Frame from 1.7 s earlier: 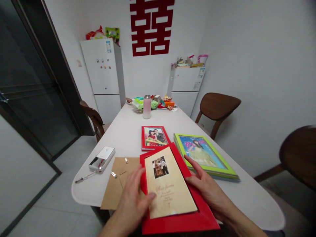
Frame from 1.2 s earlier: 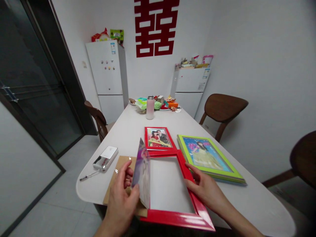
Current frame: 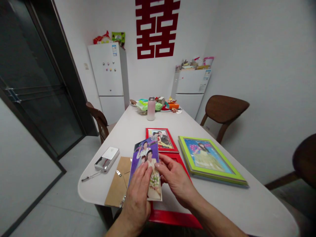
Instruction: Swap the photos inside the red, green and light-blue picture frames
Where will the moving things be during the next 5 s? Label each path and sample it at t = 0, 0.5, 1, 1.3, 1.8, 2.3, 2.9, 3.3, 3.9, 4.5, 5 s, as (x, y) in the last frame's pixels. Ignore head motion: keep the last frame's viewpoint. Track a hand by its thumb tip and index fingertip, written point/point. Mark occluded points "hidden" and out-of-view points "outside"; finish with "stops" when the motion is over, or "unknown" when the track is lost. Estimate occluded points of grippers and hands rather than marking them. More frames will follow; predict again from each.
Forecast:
red picture frame: (170, 188) (170, 188) (170, 188) (170, 188) (170, 188) (170, 188) (170, 188) (167, 181) stops
brown backing board with stand: (122, 182) (122, 182) (122, 182) (122, 182) (126, 181) (149, 183) (169, 177) (168, 177) (169, 176) (169, 177) (165, 177)
purple wedding photo with cream paper insert: (147, 169) (175, 180) (171, 183) (169, 183) (168, 183) (168, 183) hidden hidden hidden hidden hidden
left hand: (147, 190)/(153, 169) (154, 180)/(148, 164) (160, 209)/(158, 184) (162, 212)/(161, 187) (115, 207)/(120, 183) (149, 216)/(144, 185) (165, 207)/(160, 184) (171, 212)/(164, 187) (171, 227)/(163, 193) (169, 224)/(163, 194) (168, 226)/(163, 192)
right hand: (155, 163)/(151, 154) (186, 166)/(181, 157) (179, 166)/(173, 160) (175, 168)/(174, 165) (137, 196)/(138, 181) (171, 204)/(159, 183) (186, 201)/(176, 183) (183, 204)/(174, 185) (178, 177)/(176, 176) (171, 208)/(162, 203) (167, 187)/(159, 181)

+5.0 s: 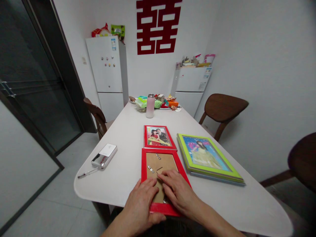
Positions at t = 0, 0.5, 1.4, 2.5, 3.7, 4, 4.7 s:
red picture frame: (164, 179) (163, 179) (165, 180) (197, 158) (206, 151) stops
red picture frame: (159, 137) (159, 137) (159, 137) (159, 137) (161, 139) (161, 167) (151, 150)
purple wedding photo with cream paper insert: hidden hidden hidden (197, 157) (206, 150) stops
photo of couple in red dress and dark suit: (159, 136) (159, 136) (159, 136) (159, 136) (161, 138) (162, 164) (149, 148)
left hand: (164, 223)/(160, 190) (165, 222)/(163, 186) (164, 226)/(160, 199) (185, 163)/(175, 145) (164, 158)/(163, 149) (165, 199)/(163, 179) (151, 167)/(146, 155)
right hand: (164, 184)/(156, 179) (156, 173)/(146, 171) (159, 154)/(159, 157) (205, 158)/(204, 149) (191, 151)/(185, 143) (177, 167)/(172, 157) (170, 170)/(167, 158)

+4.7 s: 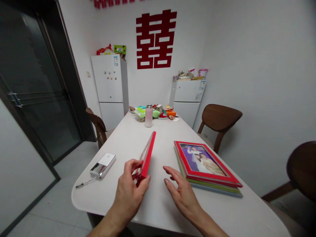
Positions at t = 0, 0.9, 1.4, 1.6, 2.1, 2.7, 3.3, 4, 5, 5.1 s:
red picture frame: (146, 158) (152, 179) (153, 179) (152, 179) (153, 179) (153, 180) (153, 179) (153, 179) (159, 182) (159, 182)
brown backing board with stand: hidden (151, 177) (152, 177) (151, 176) (152, 176) (150, 177) (150, 176) (151, 177) (133, 174) (125, 175)
photo of couple in red dress and dark suit: (144, 157) hidden hidden hidden hidden hidden hidden hidden (158, 181) (158, 181)
left hand: (146, 175)/(141, 163) (137, 198)/(138, 185) (138, 200)/(140, 188) (140, 202)/(141, 188) (146, 213)/(146, 200) (146, 213)/(145, 199) (145, 212)/(146, 197) (144, 212)/(145, 199) (125, 175)/(122, 165) (117, 176)/(115, 167)
right hand: (166, 179)/(163, 167) (161, 201)/(157, 188) (162, 201)/(157, 188) (162, 197)/(157, 187) (166, 172)/(165, 177) (161, 178)/(157, 176) (144, 177)/(142, 177) (150, 160)/(149, 159) (159, 181)/(158, 173) (169, 181)/(168, 174)

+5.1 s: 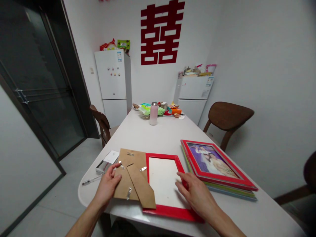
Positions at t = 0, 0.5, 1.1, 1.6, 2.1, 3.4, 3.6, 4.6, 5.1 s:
brown backing board with stand: (133, 175) (130, 181) (126, 181) stops
photo of couple in red dress and dark suit: (166, 181) (166, 181) (168, 179) (141, 176) (146, 179) (172, 182) (173, 184) (167, 181) (166, 182)
left hand: (124, 175)/(121, 165) (118, 181)/(118, 169) (192, 222)/(188, 187) (128, 183)/(123, 168) (127, 189)/(126, 178) (151, 180)/(148, 169) (149, 192)/(148, 176) (152, 210)/(155, 207) (152, 212)/(154, 194)
right hand: (178, 182)/(176, 175) (187, 188)/(185, 177) (188, 181)/(190, 165) (188, 187)/(186, 173) (187, 189)/(185, 180) (181, 173)/(178, 164) (181, 174)/(176, 164) (175, 169)/(169, 164) (176, 171)/(172, 166)

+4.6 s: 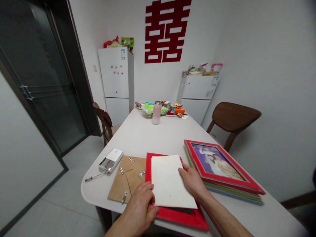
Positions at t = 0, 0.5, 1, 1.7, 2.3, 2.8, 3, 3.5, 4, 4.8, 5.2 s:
brown backing board with stand: (129, 179) (129, 179) (129, 179) (129, 180) (137, 172) (171, 182) (173, 183) (166, 183) (167, 184) (165, 180) (165, 181)
left hand: (155, 209)/(158, 206) (155, 211)/(157, 193) (155, 213)/(156, 191) (121, 201)/(122, 181) (128, 197)/(129, 174) (168, 218)/(163, 185) (172, 219)/(163, 187) (166, 233)/(162, 202) (164, 230)/(159, 208) (160, 226)/(157, 206) (160, 228)/(157, 206)
right hand: (178, 169)/(172, 164) (179, 171)/(175, 166) (177, 172)/(174, 169) (131, 201)/(134, 179) (151, 192)/(144, 173) (191, 198)/(178, 183) (193, 204)/(178, 190) (177, 197)/(171, 186) (179, 182)/(177, 181) (168, 206)/(162, 206) (164, 203)/(165, 211)

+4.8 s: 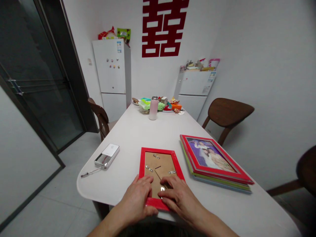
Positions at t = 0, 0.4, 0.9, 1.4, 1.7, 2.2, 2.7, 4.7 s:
red picture frame: (210, 156) (210, 156) (210, 156) (210, 156) (210, 156) (210, 156) (210, 156) (162, 149)
red picture frame: (161, 176) (161, 177) (161, 177) (161, 178) (162, 176) (167, 174) (189, 161) (162, 133)
brown backing board with stand: (161, 174) (161, 175) (161, 176) (161, 176) (160, 175) (163, 172) (163, 138) hidden
photo of couple in red dress and dark suit: hidden hidden hidden hidden hidden hidden (184, 157) (161, 132)
stacked green and light-blue picture frames: (218, 182) (218, 182) (218, 182) (218, 182) (218, 182) (218, 182) (218, 182) (162, 152)
left hand: (156, 217)/(153, 199) (156, 219)/(153, 199) (156, 218)/(154, 198) (156, 217)/(153, 197) (156, 216)/(153, 199) (156, 197)/(150, 195) (179, 181)/(172, 170) (148, 138)/(147, 137)
right hand: (163, 198)/(158, 198) (159, 196)/(160, 203) (149, 167)/(147, 170) (153, 157)/(152, 159) (157, 152)/(158, 153) (168, 151)/(167, 150) (183, 165)/(175, 163) (175, 136)/(172, 135)

